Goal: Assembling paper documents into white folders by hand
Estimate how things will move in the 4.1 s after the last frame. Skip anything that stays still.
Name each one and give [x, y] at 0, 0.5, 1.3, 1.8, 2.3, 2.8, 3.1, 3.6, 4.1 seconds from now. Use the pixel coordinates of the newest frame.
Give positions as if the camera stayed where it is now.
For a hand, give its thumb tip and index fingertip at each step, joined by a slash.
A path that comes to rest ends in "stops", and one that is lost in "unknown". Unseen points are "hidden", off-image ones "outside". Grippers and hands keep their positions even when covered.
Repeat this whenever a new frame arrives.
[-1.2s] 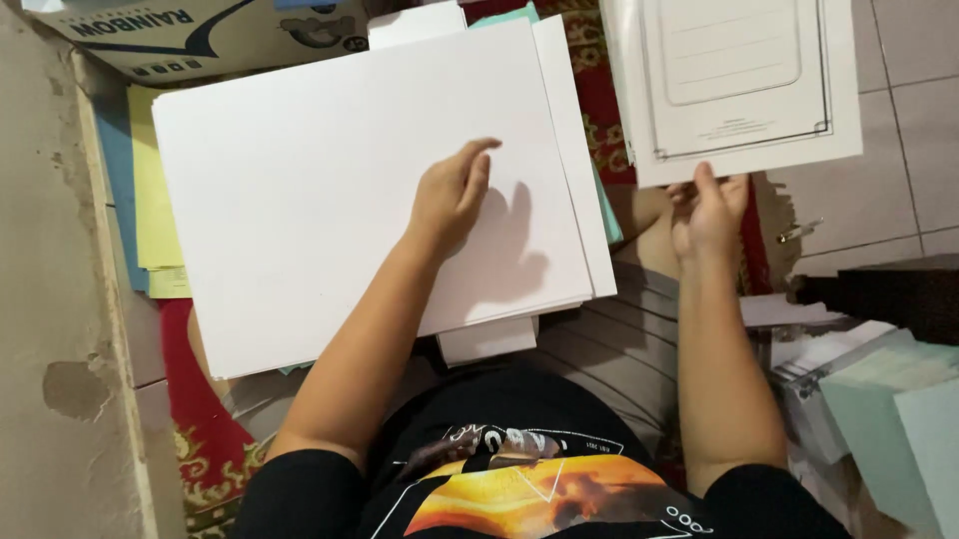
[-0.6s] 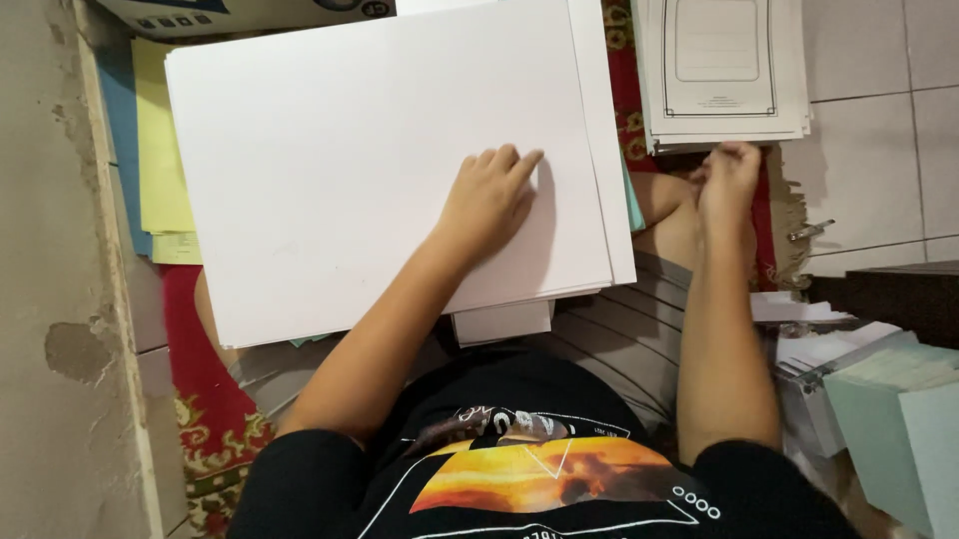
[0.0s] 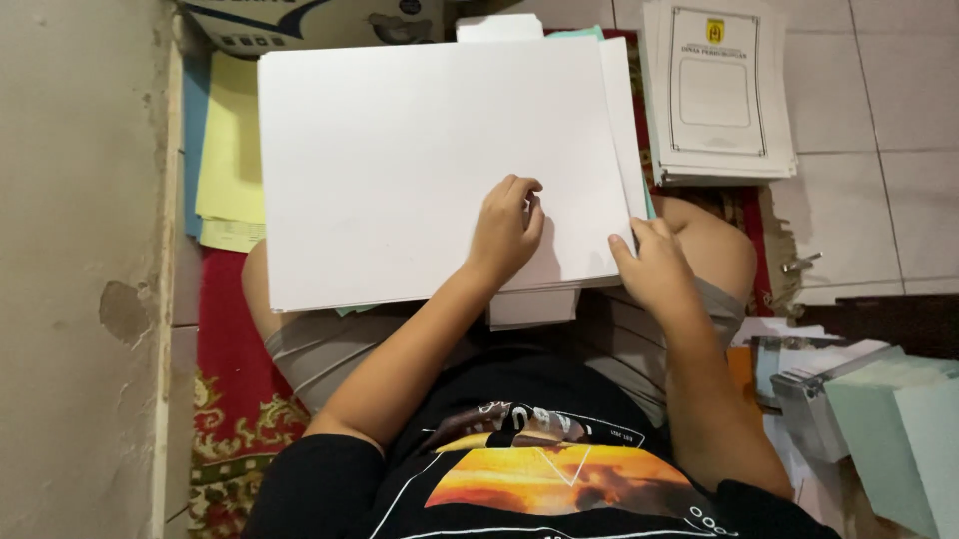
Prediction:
glossy white folder sheet: [442, 172] [442, 171] [480, 193] [462, 201] stops
left hand: [538, 204]/[540, 193] [519, 218]/[526, 205] [400, 169]/[376, 150] [469, 164]/[435, 101] [493, 121]/[480, 74] [487, 117]/[473, 80] [478, 115]/[463, 68] [475, 111]/[458, 63] [500, 122]/[486, 78]
right hand: [611, 236]/[631, 222] [624, 235]/[632, 203] [492, 350]/[482, 285] [534, 267]/[537, 230] [520, 211]/[525, 162] [496, 145]/[491, 103] [539, 245]/[545, 197] [463, 106]/[458, 59] [531, 210]/[538, 166]

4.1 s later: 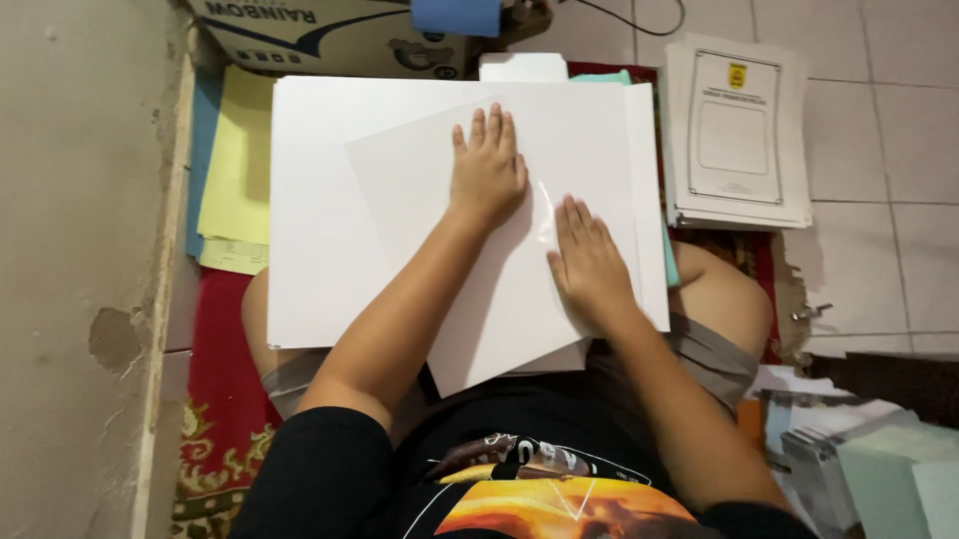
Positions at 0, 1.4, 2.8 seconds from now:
left hand: [520, 162]/[509, 118] [504, 177]/[492, 127] [532, 143]/[517, 99]
right hand: [548, 254]/[557, 210] [547, 275]/[548, 227] [542, 304]/[552, 252]

